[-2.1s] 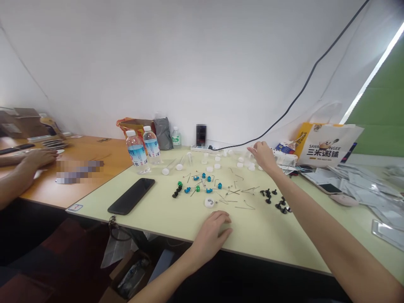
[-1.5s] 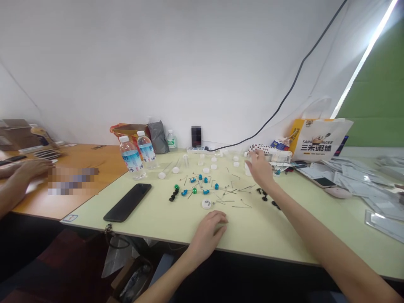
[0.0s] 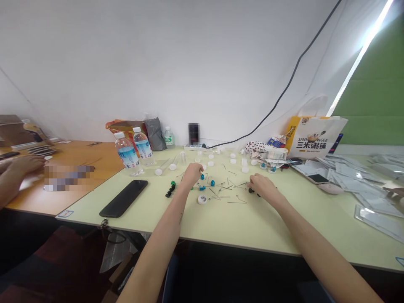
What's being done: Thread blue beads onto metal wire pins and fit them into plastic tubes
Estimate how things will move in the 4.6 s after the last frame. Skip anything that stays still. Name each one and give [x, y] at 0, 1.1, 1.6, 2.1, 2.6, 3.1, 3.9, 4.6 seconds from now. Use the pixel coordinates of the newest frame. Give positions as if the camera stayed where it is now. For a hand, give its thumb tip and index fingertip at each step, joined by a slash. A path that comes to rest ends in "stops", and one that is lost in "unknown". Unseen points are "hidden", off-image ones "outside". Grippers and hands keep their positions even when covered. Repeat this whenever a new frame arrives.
blue bead on a wire pin: [212, 183] [222, 173] [227, 180] [228, 180] [228, 182] [226, 180] [230, 183] [230, 183]
small black plastic plug: [251, 190] [254, 188] [240, 179] [235, 180] [236, 180] [235, 179] [233, 183] [233, 182]
left hand: [199, 173]/[203, 173] [227, 177]/[225, 175] [231, 183]/[229, 181] [233, 184]/[232, 180] [229, 181]/[229, 180] [226, 177]/[227, 177] [229, 183]/[229, 181] [229, 185]/[228, 184]
right hand: [249, 185]/[253, 185] [260, 191]/[255, 193] [242, 177]/[240, 178] [238, 178]/[234, 178] [237, 180]/[235, 180] [236, 182]/[234, 180] [234, 185]/[232, 183] [234, 185]/[232, 183]

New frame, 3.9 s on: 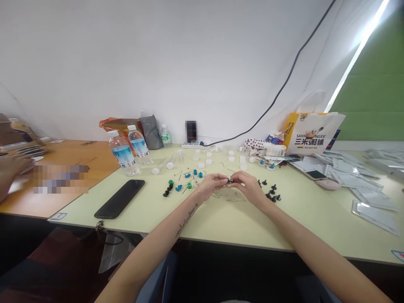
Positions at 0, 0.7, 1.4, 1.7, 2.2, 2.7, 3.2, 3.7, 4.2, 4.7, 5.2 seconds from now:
blue bead on a wire pin: [228, 181] [228, 181] [191, 164] [197, 162] [204, 164] [208, 163] [211, 164] [226, 175] [225, 178] stops
small black plastic plug: [232, 181] [232, 180] [222, 159] [231, 175] [252, 205] [279, 208] [306, 212] [243, 184] [231, 177] [230, 179] [230, 180]
left hand: [227, 181]/[227, 179] [228, 183]/[226, 183] [190, 160]/[188, 164] [196, 158]/[194, 162] [204, 161]/[202, 163] [210, 163]/[209, 165] [213, 164]/[211, 165] [227, 178]/[223, 176] [228, 181]/[227, 177] stops
right hand: [232, 183]/[230, 181] [232, 183]/[230, 181] [218, 159]/[218, 161] [233, 168]/[230, 172] [257, 201]/[252, 207] unknown

